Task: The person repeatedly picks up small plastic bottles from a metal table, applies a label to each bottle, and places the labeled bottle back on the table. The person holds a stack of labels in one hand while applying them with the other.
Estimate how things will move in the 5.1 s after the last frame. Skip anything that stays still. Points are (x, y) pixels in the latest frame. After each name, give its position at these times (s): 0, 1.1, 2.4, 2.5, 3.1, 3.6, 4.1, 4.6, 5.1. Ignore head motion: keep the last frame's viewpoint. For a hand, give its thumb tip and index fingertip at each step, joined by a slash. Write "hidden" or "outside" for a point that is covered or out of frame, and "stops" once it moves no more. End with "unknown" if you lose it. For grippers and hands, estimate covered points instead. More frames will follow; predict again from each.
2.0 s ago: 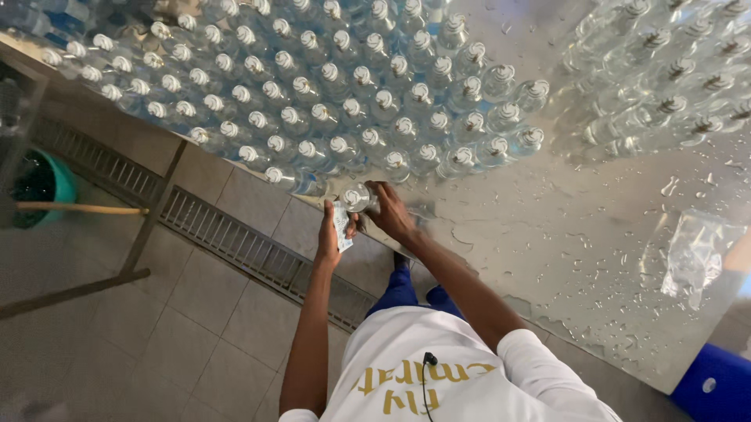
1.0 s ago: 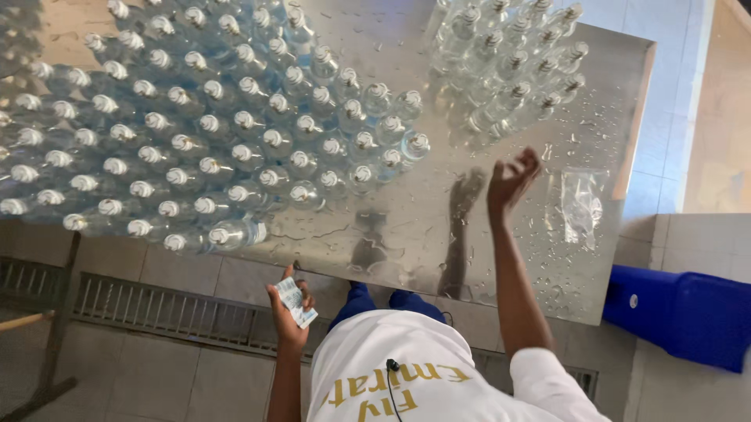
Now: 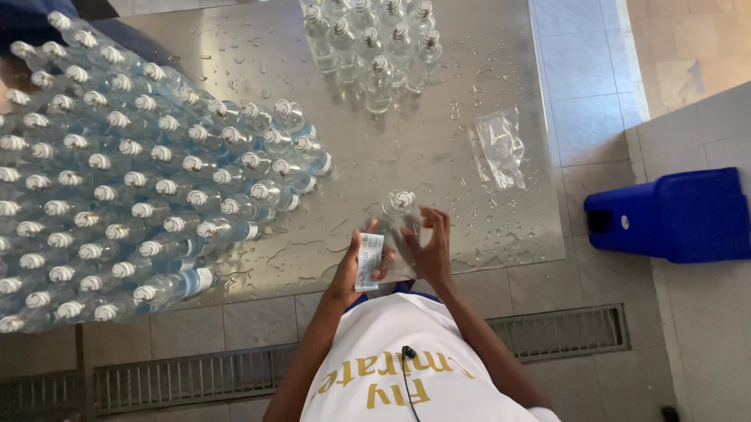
stack of printed labels: (370, 261) (352, 277) (353, 277) (352, 277) (344, 282) (339, 286) (322, 294) (272, 315) (267, 320)
clear plastic bottle with white cap: (401, 206) (401, 206) (396, 206) (397, 203) (399, 203) (398, 203) (362, 219) (283, 246) (282, 246)
blue and white sleeve label: hidden (402, 207) (395, 200) (398, 202) (395, 206) (393, 206) (358, 221) (285, 249) (287, 249)
left hand: (351, 233)/(377, 221) (340, 249)/(369, 241) (342, 249)/(370, 242) (340, 249)/(369, 242) (329, 254)/(358, 246) (325, 258)/(354, 250) (305, 269)/(333, 258) (240, 300)/(268, 280) (236, 305)/(264, 285)
right hand: (401, 230)/(422, 208) (408, 198)/(407, 192) (400, 219)/(400, 186) (404, 220)/(404, 187) (400, 220)/(404, 196) (401, 221)/(404, 200) (361, 233)/(363, 198) (275, 267)/(304, 217) (275, 256)/(295, 215)

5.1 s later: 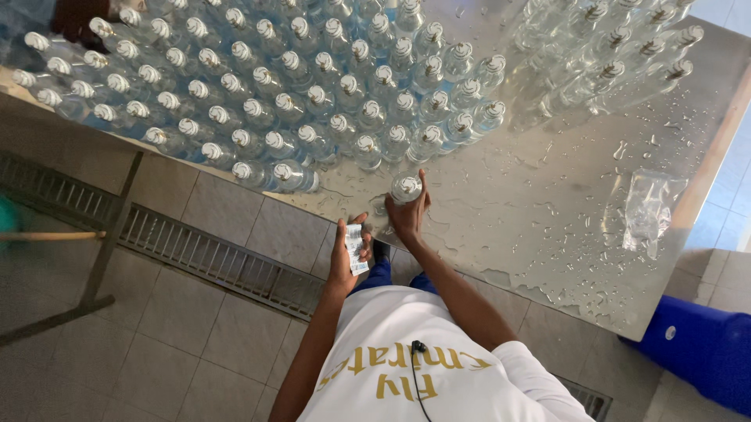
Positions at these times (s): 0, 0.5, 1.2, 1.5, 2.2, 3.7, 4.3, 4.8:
stack of printed labels: (357, 249) (337, 254) (328, 246) (354, 244) (455, 235) (465, 257) (453, 248) (447, 248)
clear plastic bottle with white cap: (406, 190) (380, 187) (318, 169) stops
clear plastic bottle with white cap: hidden hidden hidden (577, 87) (530, 185) (528, 195) stops
blue and white sleeve label: (405, 195) (380, 193) (331, 174) stops
blue and white sleeve label: hidden hidden hidden hidden hidden (480, 245) (535, 196) (537, 193)
left hand: (339, 221)/(365, 216) (317, 229)/(343, 221) (306, 222)/(332, 213) (337, 218)/(360, 211) (452, 200)/(474, 203) (473, 220)/(500, 240) (458, 212)/(483, 221) (450, 215)/(475, 222)
right hand: (385, 195)/(423, 167) (376, 204)/(399, 175) (386, 201)/(396, 188) (591, 128)/(647, 114) (507, 187)/(535, 179) (493, 242)/(495, 232) (555, 196)/(558, 189) (551, 200)/(556, 189)

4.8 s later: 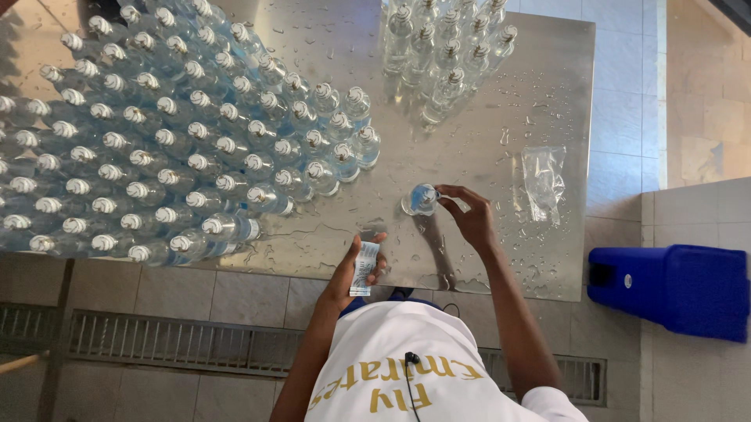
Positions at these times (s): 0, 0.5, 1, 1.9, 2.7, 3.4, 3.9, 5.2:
stack of printed labels: (365, 268) (359, 270) (355, 272) (336, 284) (303, 292) (231, 285) (227, 282) (398, 280)
clear plastic bottle with white cap: (418, 202) (418, 202) (418, 202) (414, 200) (307, 234) (249, 214) stops
blue and white sleeve label: (422, 197) (421, 192) (414, 200) (411, 202) (309, 237) (264, 217) stops
left hand: (356, 237)/(386, 237) (351, 240)/(380, 238) (345, 241)/(374, 240) (324, 254)/(353, 250) (286, 265)/(316, 257) (196, 278)/(217, 260) (193, 276)/(212, 259) (400, 250)/(424, 260)
right hand: (436, 199)/(437, 188) (423, 210)/(434, 186) (418, 218)/(441, 172) (395, 210)/(412, 188) (299, 252)/(303, 213) (263, 237)/(272, 231) (353, 200)/(357, 190) (417, 267)/(416, 248)

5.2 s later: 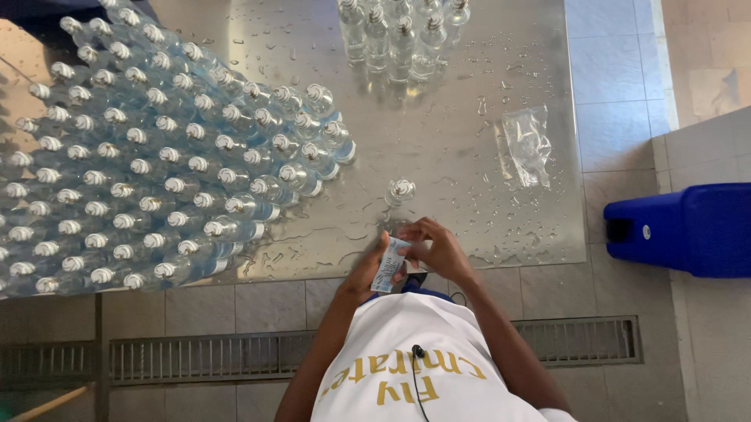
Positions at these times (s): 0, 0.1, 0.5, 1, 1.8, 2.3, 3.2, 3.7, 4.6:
stack of printed labels: (388, 266) (389, 267) (381, 268) (371, 263) (368, 262) (360, 262) (348, 271) (321, 287) (297, 300)
clear plastic bottle with white cap: (400, 193) (400, 193) (400, 193) (400, 193) (400, 193) (398, 192) (399, 193) (339, 218) (324, 55)
blue and white sleeve label: (395, 252) (396, 253) (389, 251) (397, 188) (398, 188) (398, 191) (396, 195) (341, 221) (325, 62)
left hand: (385, 236)/(412, 242) (386, 236)/(412, 249) (373, 228)/(407, 247) (355, 232)/(390, 231) (354, 232)/(385, 230) (345, 233)/(376, 230) (331, 244)/(363, 239) (301, 262)/(333, 252) (273, 279)/(303, 261)
right hand: (403, 251)/(399, 231) (407, 249)/(404, 239) (403, 244)/(399, 230) (410, 178)/(408, 172) (407, 202)/(409, 181) (400, 208)/(406, 169) (394, 214)/(400, 174) (333, 236)/(339, 199) (317, 78)/(331, 39)

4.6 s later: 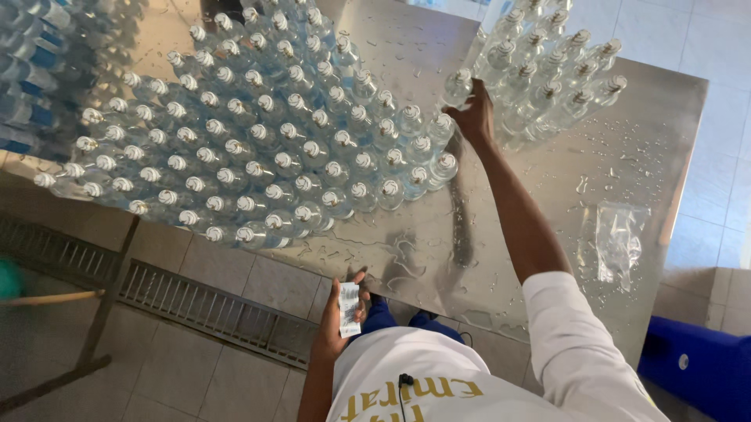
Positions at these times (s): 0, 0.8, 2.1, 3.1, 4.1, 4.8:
stack of printed labels: (349, 309) (348, 307) (445, 305) (442, 316) (429, 297) (424, 299)
clear plastic bottle with white cap: (458, 90) (380, 68) stops
clear plastic bottle with white cap: hidden (511, 127) (491, 238) stops
blue and white sleeve label: (455, 96) (381, 79) (381, 79) hidden hidden hidden
blue and white sleeve label: hidden hidden (455, 295) (454, 304) (502, 240) (498, 236)
left hand: (336, 282)/(364, 273) (333, 280)/(356, 273) (450, 271)/(474, 285) (448, 275)/(469, 307) (430, 269)/(457, 276) (427, 272)/(451, 278)
right hand: (442, 108)/(471, 78) (506, 110)/(516, 102) (454, 303)/(464, 281) (466, 301)/(466, 286) (522, 235)/(522, 227) (489, 253)/(515, 215)

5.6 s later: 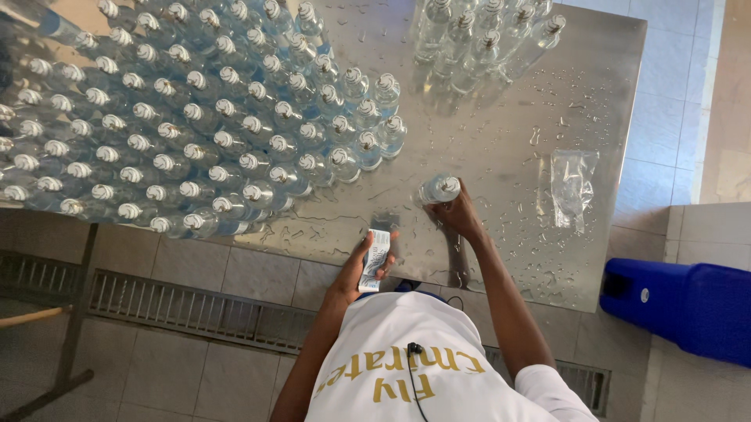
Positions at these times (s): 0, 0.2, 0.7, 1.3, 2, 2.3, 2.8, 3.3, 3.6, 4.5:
stack of printed labels: (374, 260) (374, 259) (356, 260) (339, 257) (354, 252) (376, 253) (401, 269) (394, 266) (384, 263) (381, 264)
clear plastic bottle with white cap: (440, 190) (440, 189) (438, 108) (335, 32) (337, 47) stops
clear plastic bottle with white cap: hidden hidden hidden (478, 54) (467, 91) (445, 181) (448, 199) stops
blue and white sleeve label: (435, 191) (436, 189) (434, 114) (336, 41) (340, 58) stops
blue and white sleeve label: hidden hidden hidden hidden hidden hidden (415, 253) (427, 232) (452, 196) (450, 194)
left hand: (370, 233)/(396, 234) (369, 232)/(395, 233) (349, 233)/(375, 233) (329, 234)/(355, 229) (346, 224)/(375, 224) (370, 223)/(399, 228) (407, 238)/(431, 260) (396, 230)/(423, 252) (382, 229)/(413, 236) (380, 230)/(408, 237)
right hand: (430, 207)/(440, 185) (426, 207)/(449, 169) (424, 123)/(448, 88) (339, 54)/(345, 27) (447, 108)/(485, 86) (429, 190)/(461, 171) (420, 257)/(423, 233) (442, 229)/(443, 220) (469, 192)/(469, 186) (450, 216)/(461, 182)

